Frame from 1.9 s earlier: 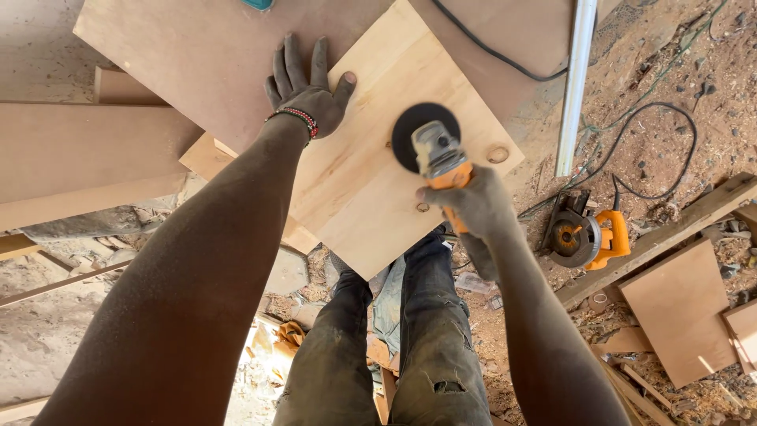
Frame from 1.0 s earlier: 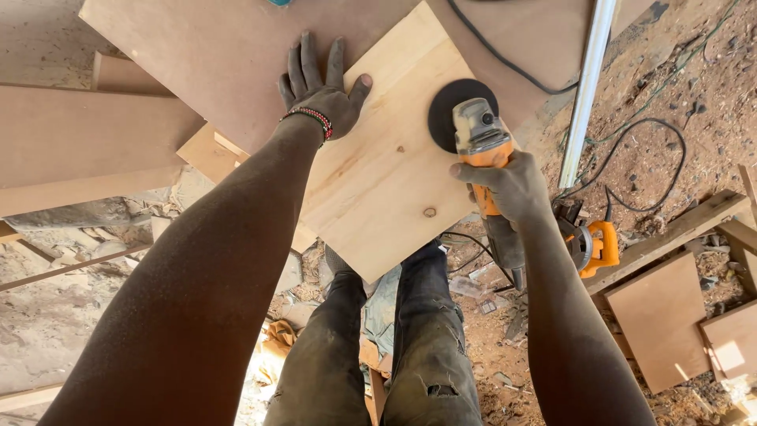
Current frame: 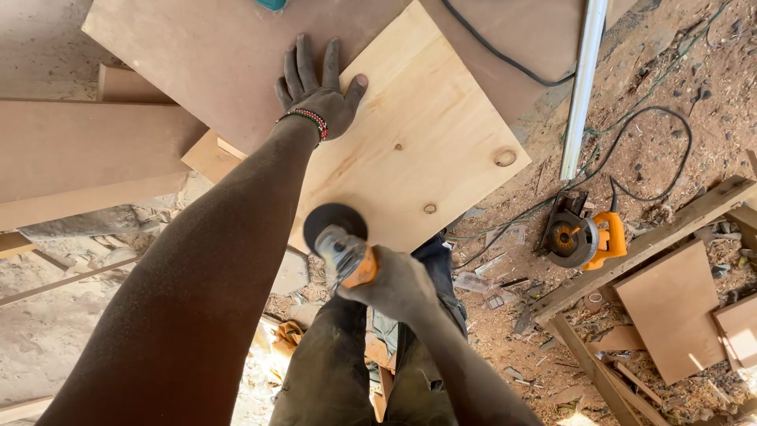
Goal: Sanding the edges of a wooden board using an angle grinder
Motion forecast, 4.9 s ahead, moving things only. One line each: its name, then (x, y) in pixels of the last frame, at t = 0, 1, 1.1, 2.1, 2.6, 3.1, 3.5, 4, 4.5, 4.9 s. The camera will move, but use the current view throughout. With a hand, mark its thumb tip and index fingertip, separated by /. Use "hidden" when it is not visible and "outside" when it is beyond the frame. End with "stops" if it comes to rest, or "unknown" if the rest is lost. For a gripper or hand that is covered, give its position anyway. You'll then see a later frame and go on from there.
orange angle grinder: (355, 265) (331, 266) (316, 280) (378, 216) (359, 270) (487, 192) (354, 300) (449, 319) (501, 328) (511, 326)
light plywood board with knots: (396, 140) (396, 139) (396, 139) (395, 139) (395, 140) (392, 140) (395, 140) (390, 135) (382, 142) (378, 135)
left hand: (361, 75)/(329, 40) (360, 74)/(331, 40) (361, 75)/(331, 41) (359, 77)/(331, 42) (359, 76)/(329, 41) (358, 77)/(327, 43) (360, 76)/(329, 42) (359, 93)/(324, 56) (331, 238)/(294, 219) (312, 234)/(342, 247)
right hand: (341, 290)/(364, 269) (317, 290)/(340, 265) (309, 306)/(326, 286) (360, 249)/(371, 229) (345, 297)/(362, 272) (457, 216)/(474, 213) (344, 327)/(360, 301) (429, 346)/(446, 334) (484, 341)/(473, 330) (497, 342)/(483, 330)

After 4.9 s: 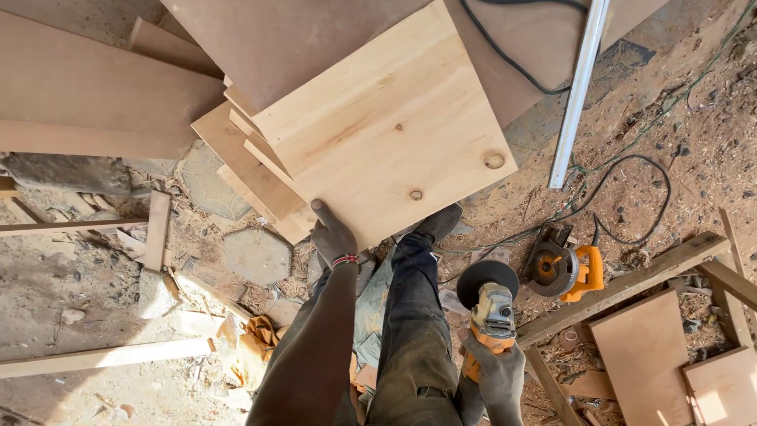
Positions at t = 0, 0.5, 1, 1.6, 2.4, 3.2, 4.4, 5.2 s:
orange angle grinder: (492, 331) (504, 335) (488, 331) (468, 227) (328, 251) (472, 184) (434, 223) (301, 270)
light plywood board with knots: (390, 124) (324, 207) (358, 178) (364, 146) (365, 139) stops
left hand: (312, 207)/(338, 228) (324, 134)/(286, 123) (424, 124)/(408, 74) (398, 82)/(394, 28) (396, 71)/(383, 28) stops
right hand: (476, 348)/(464, 331) (472, 342)/(480, 342) (458, 339)/(468, 334) (443, 234)/(455, 243) (308, 262)/(338, 256) (439, 197)/(460, 208) (406, 236)/(425, 245) (284, 288)/(312, 277)

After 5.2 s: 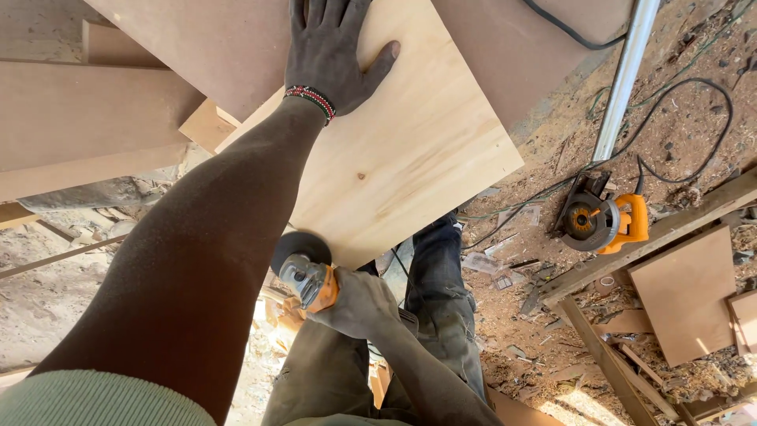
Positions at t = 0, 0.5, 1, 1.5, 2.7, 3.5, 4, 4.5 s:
orange angle grinder: (319, 288) (494, 198) (382, 264) (371, 283) (338, 296) (518, 188) (396, 262) (340, 304)
right hand: (305, 313)/(332, 290) (458, 222)/(477, 220) (361, 287)/(381, 268) (356, 306)/(375, 281) (328, 317)/(347, 296) (484, 207)/(503, 207) (375, 285)/(393, 268) (334, 327)/(350, 301)

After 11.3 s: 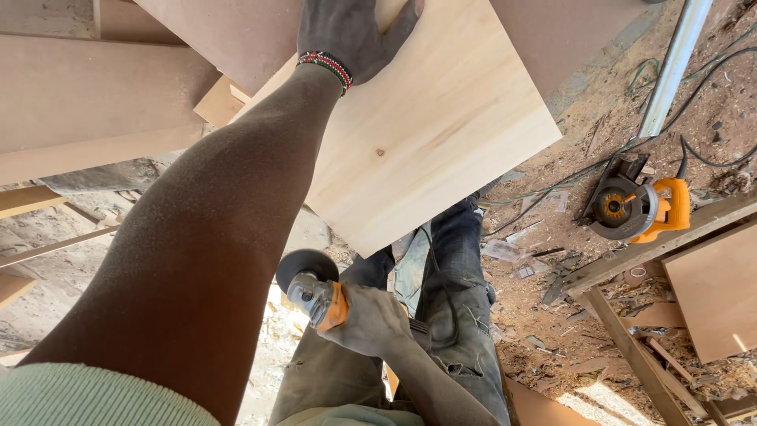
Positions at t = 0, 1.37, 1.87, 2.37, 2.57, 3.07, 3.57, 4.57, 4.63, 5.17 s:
orange angle grinder: (329, 305) (531, 178) (375, 243) (368, 246) (470, 173) (348, 235) (371, 247) (328, 284) (338, 278) (522, 158)
right hand: (319, 327)/(340, 299) (490, 189)/(504, 193) (353, 264)/(387, 248) (349, 274)/(379, 253) (438, 198)/(462, 198) (329, 261)/(356, 236) (352, 274)/(377, 249) (318, 306)/(340, 281) (328, 303)/(347, 271) (485, 182)/(507, 180)

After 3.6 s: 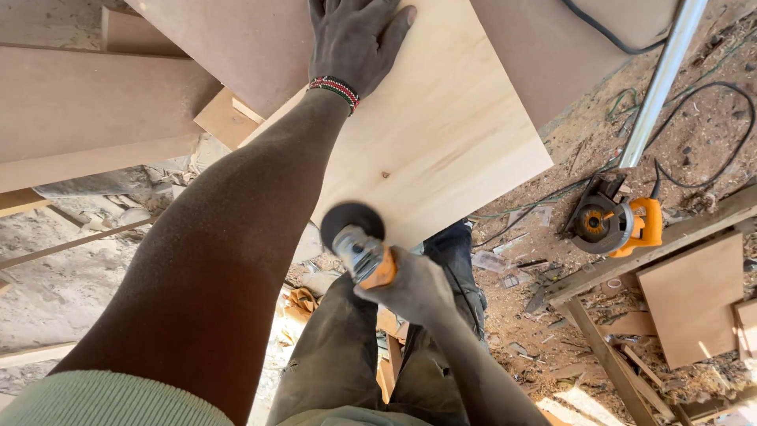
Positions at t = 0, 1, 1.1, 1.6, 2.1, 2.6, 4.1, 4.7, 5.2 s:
orange angle grinder: (374, 266) (331, 302) (341, 296) (518, 189) (370, 276) (486, 208) (496, 109) (429, 263) (453, 258)
left hand: (407, 13)/(404, 4) (405, 17)/outside (405, 16)/outside (406, 13)/outside (404, 16)/outside (404, 14)/outside outside (389, 4)/outside (391, 11)/(392, 9)
right hand: (355, 293)/(379, 268) (322, 323)/(341, 298) (331, 321)/(349, 288) (484, 210)/(503, 208) (358, 298)/(380, 275) (455, 232)/(475, 228) (461, 149)/(480, 147) (416, 287)/(433, 267) (430, 283)/(447, 268)

